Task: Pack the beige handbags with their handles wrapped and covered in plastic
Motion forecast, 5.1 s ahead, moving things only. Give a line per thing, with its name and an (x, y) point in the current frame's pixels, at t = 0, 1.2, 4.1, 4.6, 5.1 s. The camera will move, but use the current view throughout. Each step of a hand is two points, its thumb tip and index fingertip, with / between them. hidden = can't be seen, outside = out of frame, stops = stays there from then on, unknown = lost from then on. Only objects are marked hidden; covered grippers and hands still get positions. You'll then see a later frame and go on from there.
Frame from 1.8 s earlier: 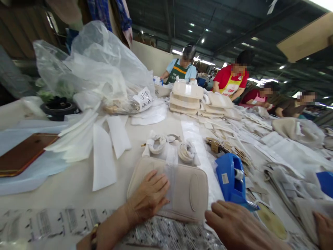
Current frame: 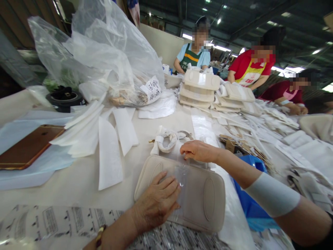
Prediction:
beige handbag with wrapped handles: (181, 191) (183, 191) (194, 177) stops
left hand: (180, 205)/(182, 188) (154, 208)/(154, 184) unknown
right hand: (185, 157)/(182, 156) (213, 213)/(211, 195) (255, 173)/(256, 173) (303, 166)/(293, 169) outside

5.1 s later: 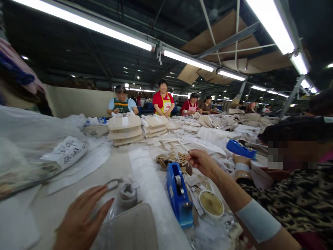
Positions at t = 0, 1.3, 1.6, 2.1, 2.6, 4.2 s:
beige handbag with wrapped handles: (120, 229) (120, 229) (120, 229) (120, 229) (111, 235) (129, 191)
brown cardboard hang tag: (188, 169) hidden outside (142, 184) (140, 174) (144, 178)
right hand: (187, 153)/(190, 154) outside (105, 247)/outside (125, 169)/(131, 177) (123, 166)/(129, 172) (128, 178)/(124, 181)

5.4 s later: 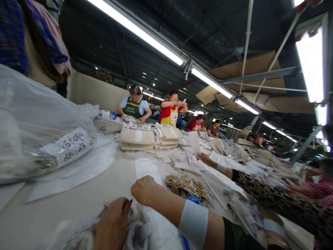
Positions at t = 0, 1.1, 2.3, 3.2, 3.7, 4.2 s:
beige handbag with wrapped handles: (130, 242) outside outside outside outside outside
brown cardboard hang tag: hidden hidden (138, 194) (134, 187) (136, 185) hidden
left hand: (129, 202)/(129, 208) (131, 201)/(132, 192) (128, 198)/(131, 198) (119, 195)/(123, 190) (127, 200)/(131, 205) (123, 198)/(126, 190)
right hand: (135, 194)/(134, 193) (130, 197)/(131, 199) (138, 187)/(135, 186) (127, 197)/(125, 193) (129, 193)/(131, 196) (139, 197)/(137, 191)

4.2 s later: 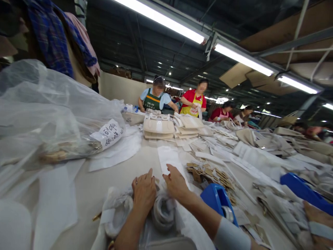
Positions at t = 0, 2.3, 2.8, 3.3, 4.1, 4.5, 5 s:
beige handbag with wrapped handles: (151, 242) (151, 242) (151, 242) (151, 242) outside outside outside
white foam wrapping strip: hidden (209, 135) (189, 144) (202, 196) outside outside outside
right hand: (164, 177)/(162, 172) (207, 143)/(207, 145) (190, 140)/(190, 142) (206, 186)/(209, 188) outside outside outside

